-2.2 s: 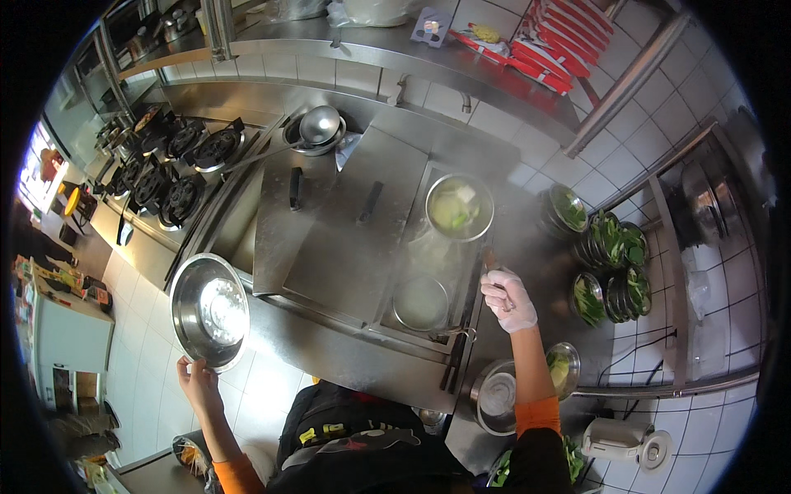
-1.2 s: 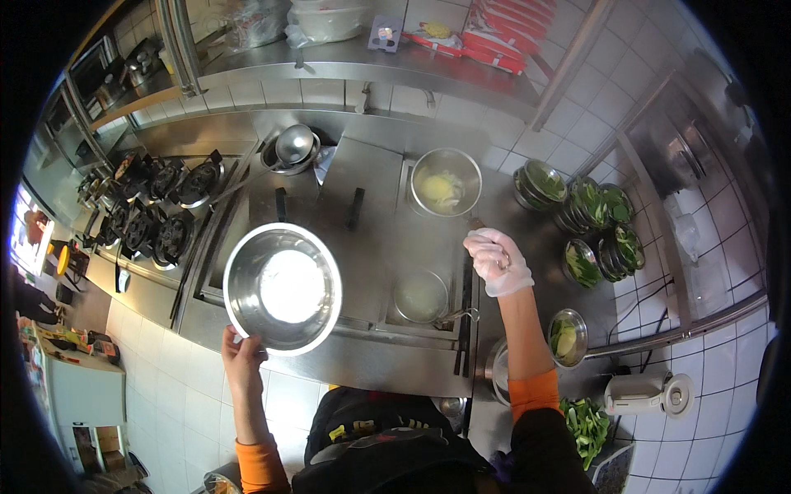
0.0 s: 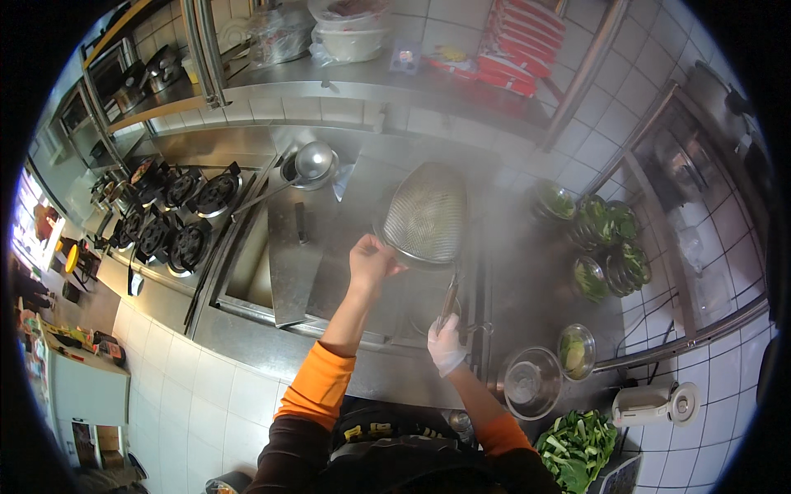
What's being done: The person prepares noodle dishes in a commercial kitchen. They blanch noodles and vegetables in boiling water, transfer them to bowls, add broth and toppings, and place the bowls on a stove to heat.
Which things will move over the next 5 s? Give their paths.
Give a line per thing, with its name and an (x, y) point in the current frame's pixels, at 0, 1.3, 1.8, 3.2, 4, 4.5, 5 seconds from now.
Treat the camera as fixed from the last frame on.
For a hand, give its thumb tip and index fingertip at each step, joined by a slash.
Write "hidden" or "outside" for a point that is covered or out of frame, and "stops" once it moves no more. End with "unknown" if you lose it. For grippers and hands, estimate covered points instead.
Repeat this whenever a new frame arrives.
steel mixing bowl: (414, 226) (530, 266) (535, 264) stops
mesh noodle strainer basket: (426, 216) hidden (440, 260) stops
mesh noodle strainer basket: hidden (452, 217) (452, 217) (449, 195) (443, 219) stops
left hand: (393, 248)/(382, 249) (502, 253)/(499, 249) (403, 311)/(402, 310) (340, 370)/(340, 367) (317, 406)/(320, 409) (349, 378)/(345, 384) (360, 262)/(364, 252)
right hand: (455, 319)/(447, 317) (550, 282)/(548, 280) (517, 239)/(512, 257) (484, 227)/(493, 232) (529, 256)/(514, 257) (512, 362)/(501, 363) (364, 354)/(367, 340)

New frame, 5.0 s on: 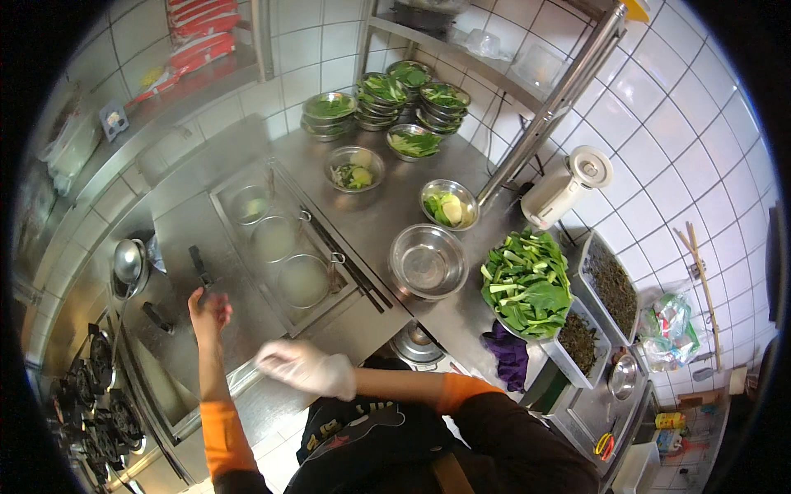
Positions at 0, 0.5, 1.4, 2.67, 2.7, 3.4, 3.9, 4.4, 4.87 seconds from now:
steel mixing bowl: (428, 261) (428, 261) (428, 261) (428, 261) (428, 261) (428, 261) (428, 261) (421, 256) (361, 214)
left hand: (211, 301)/(208, 290) (158, 333)/(158, 332) (341, 437)/(343, 440) outside outside outside (313, 405)/(319, 409) (409, 282)/(393, 285) (341, 278)/(322, 271)
right hand: (258, 370)/(251, 356) (215, 470)/(181, 443) (281, 395)/(280, 405) (390, 387)/(395, 386) (388, 391)/(392, 389) (411, 383)/(417, 380) (419, 234)/(416, 271) (415, 182)/(404, 197) (375, 188)/(377, 190)

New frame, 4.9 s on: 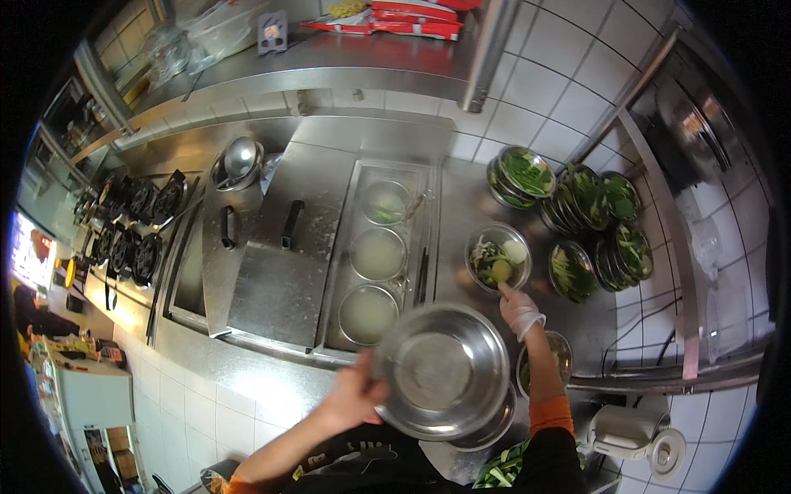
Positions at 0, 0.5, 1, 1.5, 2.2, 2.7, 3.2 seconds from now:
steel mixing bowl: (498, 257) (496, 291) (487, 326) (470, 341) stops
steel mixing bowl: (440, 370) (190, 357) (181, 376) (176, 388) (179, 376) (161, 351) (164, 357)
mesh noodle strainer basket: (387, 203) (387, 203) (387, 203) (383, 202) (383, 202) (366, 210) (340, 253)
left hand: (378, 384)/(373, 356) (203, 402)/(206, 405) (199, 419)/(202, 422) (199, 431)/(203, 434) (201, 421)/(202, 425) (181, 389)/(182, 389) (179, 386)/(176, 381)
right hand: (502, 296)/(503, 298) (512, 316)/(514, 318) (493, 319)/(487, 323) (409, 191)/(398, 193) (409, 214)/(411, 218) (418, 261)/(400, 262) (380, 296)/(378, 293)

